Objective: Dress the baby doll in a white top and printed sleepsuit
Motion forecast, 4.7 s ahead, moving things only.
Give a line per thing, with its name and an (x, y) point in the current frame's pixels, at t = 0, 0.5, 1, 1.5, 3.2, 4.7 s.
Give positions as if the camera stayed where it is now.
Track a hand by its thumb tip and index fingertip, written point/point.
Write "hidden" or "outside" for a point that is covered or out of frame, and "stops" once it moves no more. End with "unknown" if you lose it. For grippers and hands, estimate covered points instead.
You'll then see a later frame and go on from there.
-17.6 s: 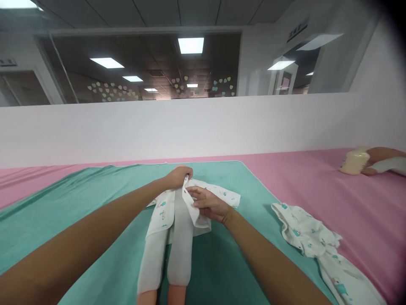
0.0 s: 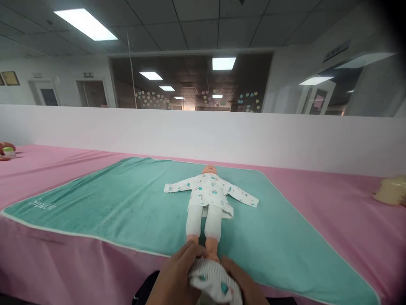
printed sleepsuit pants: (214, 283) (215, 270) (225, 259) (227, 237) (215, 234) (225, 235)
left hand: (206, 271)/(210, 259) (209, 255)/(219, 235) (221, 248)/(224, 226) (218, 218)/(215, 205) (212, 196)/(202, 200) (224, 220)/(225, 216)
right hand: (224, 294)/(217, 280) (228, 252)/(224, 248) (235, 251)/(219, 238) (239, 205)/(230, 219) (233, 197)/(227, 207) (235, 217)/(218, 220)

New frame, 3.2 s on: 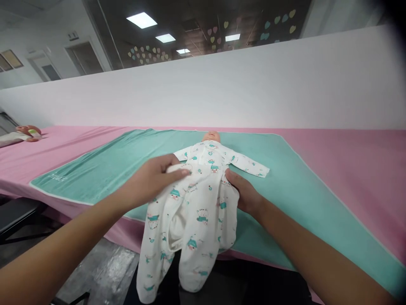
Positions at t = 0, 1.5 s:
printed sleepsuit pants: (190, 219) (204, 220)
left hand: (186, 173)/(174, 178) (203, 203)/(210, 196)
right hand: (225, 171)/(216, 184) (219, 199)/(200, 199)

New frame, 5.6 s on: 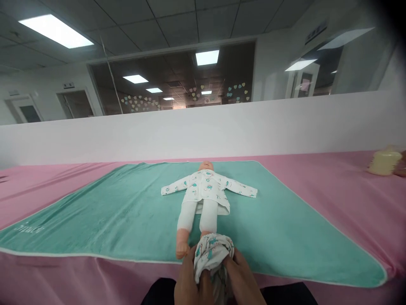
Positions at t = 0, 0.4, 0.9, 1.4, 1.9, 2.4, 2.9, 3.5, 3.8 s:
printed sleepsuit pants: (213, 257) (209, 255) (218, 243) (218, 242) (200, 236) (204, 218) (205, 215) (197, 208) (201, 208)
left hand: (199, 263)/(199, 245) (199, 253)/(194, 238) (207, 232)/(206, 216) (220, 244)/(220, 230) (194, 209)/(182, 216) (202, 174)/(203, 181) (190, 187)/(192, 183) (187, 190)/(193, 183) (193, 201)/(201, 195)

